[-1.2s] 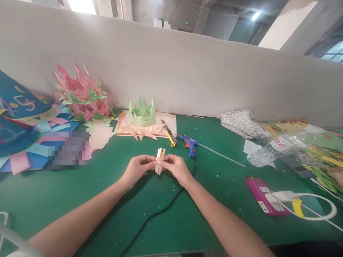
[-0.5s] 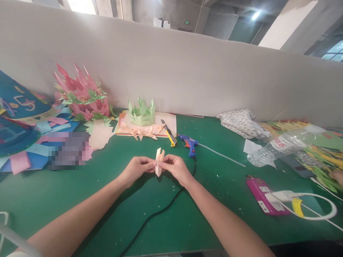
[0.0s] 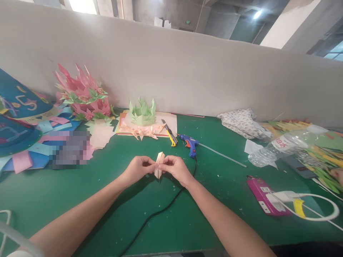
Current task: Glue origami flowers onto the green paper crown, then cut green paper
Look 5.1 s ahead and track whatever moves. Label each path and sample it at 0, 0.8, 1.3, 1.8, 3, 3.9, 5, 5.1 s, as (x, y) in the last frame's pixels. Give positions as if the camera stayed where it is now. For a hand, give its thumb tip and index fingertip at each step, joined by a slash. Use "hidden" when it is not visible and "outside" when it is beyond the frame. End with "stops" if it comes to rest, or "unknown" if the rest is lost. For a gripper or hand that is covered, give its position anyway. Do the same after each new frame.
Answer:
left hand: (160, 166)/(156, 169) (158, 164)/(153, 166) (160, 164)/(157, 165) (161, 166)/(155, 168) (163, 163)/(161, 167) (159, 160)/(157, 166) stops
right hand: (158, 167)/(161, 166) (158, 164)/(158, 165) (157, 166)/(161, 167) (159, 164)/(159, 164) (162, 158)/(161, 161) (163, 157)/(160, 161) (159, 162)/(158, 161) (159, 163)/(158, 162)

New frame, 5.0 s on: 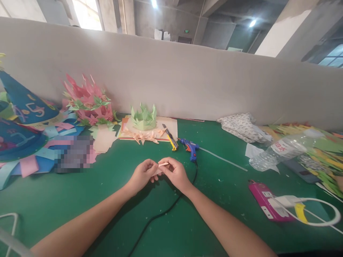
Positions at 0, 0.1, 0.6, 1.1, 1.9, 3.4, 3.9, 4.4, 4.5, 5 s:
left hand: (159, 164)/(157, 170) (159, 164)/(157, 170) (161, 169)/(156, 172) (161, 168)/(156, 173) (158, 163)/(156, 167) (159, 164)/(160, 164) (157, 162)/(158, 162) (159, 164)/(160, 165) (160, 165)/(159, 167) (159, 167)/(159, 168)

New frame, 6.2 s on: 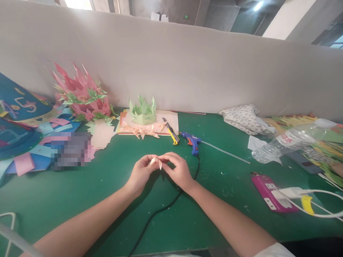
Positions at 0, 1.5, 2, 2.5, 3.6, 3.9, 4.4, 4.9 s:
right hand: (162, 163)/(158, 160) (163, 160)/(162, 160) (161, 163)/(160, 164) (161, 163)/(160, 163) (166, 159)/(166, 162) (166, 157)/(168, 165) (167, 156)/(166, 166) (166, 159)/(163, 159)

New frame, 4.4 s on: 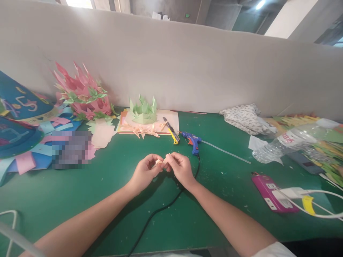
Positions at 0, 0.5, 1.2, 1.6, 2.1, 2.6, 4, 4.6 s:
left hand: (165, 163)/(162, 162) (162, 159)/(160, 157) (163, 161)/(159, 161) (164, 160)/(159, 160) (162, 161)/(157, 159) (163, 162)/(158, 155) (162, 159)/(161, 160) (164, 162)/(159, 159)
right hand: (167, 155)/(166, 165) (166, 158)/(164, 158) (164, 159)/(164, 162) (164, 158)/(165, 164) (164, 161)/(163, 159) (165, 161)/(163, 162) (162, 163)/(168, 155) (163, 163)/(164, 155)

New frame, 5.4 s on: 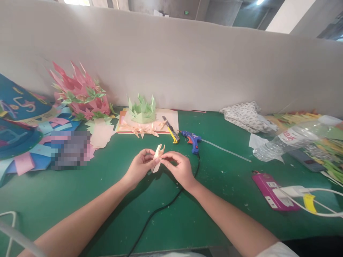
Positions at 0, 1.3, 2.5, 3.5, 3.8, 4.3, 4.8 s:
peach origami flower: (158, 158) (158, 160) (157, 158) (158, 163) (157, 166) (157, 168) (157, 169)
left hand: (160, 158)/(155, 156) (161, 161)/(161, 159) (161, 162)/(158, 154) (159, 163)/(158, 162) (157, 165)/(157, 166) (157, 166)/(158, 170) (157, 169)/(158, 170)
right hand: (163, 160)/(162, 160) (163, 160)/(163, 155) (161, 163)/(161, 160) (163, 163)/(163, 164) (161, 165)/(162, 167) stops

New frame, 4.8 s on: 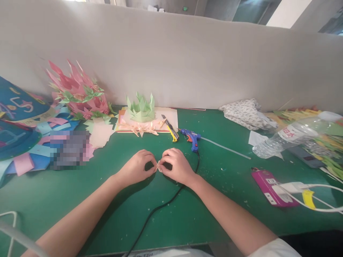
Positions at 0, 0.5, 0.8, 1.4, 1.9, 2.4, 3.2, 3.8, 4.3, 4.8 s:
peach origami flower: (157, 167) (156, 167) (157, 167) (157, 162) (158, 163) (157, 162) (157, 159) (153, 157) (151, 155) (151, 153)
blue hot glue gun: (193, 137) (193, 137) (193, 137) (193, 137) (193, 137) (193, 137) (192, 138) (194, 128) (182, 135) (176, 147)
left hand: (156, 167)/(157, 169) (153, 165)/(156, 169) (154, 165)/(157, 166) (158, 164)/(158, 163) (156, 164)/(158, 163) (155, 162)/(157, 161) (155, 157)/(157, 160) (154, 152)/(154, 155) (153, 152)/(153, 154) (154, 153)/(151, 152)
right hand: (160, 165)/(161, 167) (160, 166)/(160, 167) (160, 165)/(161, 167) (160, 162)/(160, 163) (160, 160)/(160, 162) (160, 162)/(163, 152) (192, 141)/(198, 144) (193, 139)/(193, 138) (185, 149)/(179, 147) (179, 157)/(178, 157)

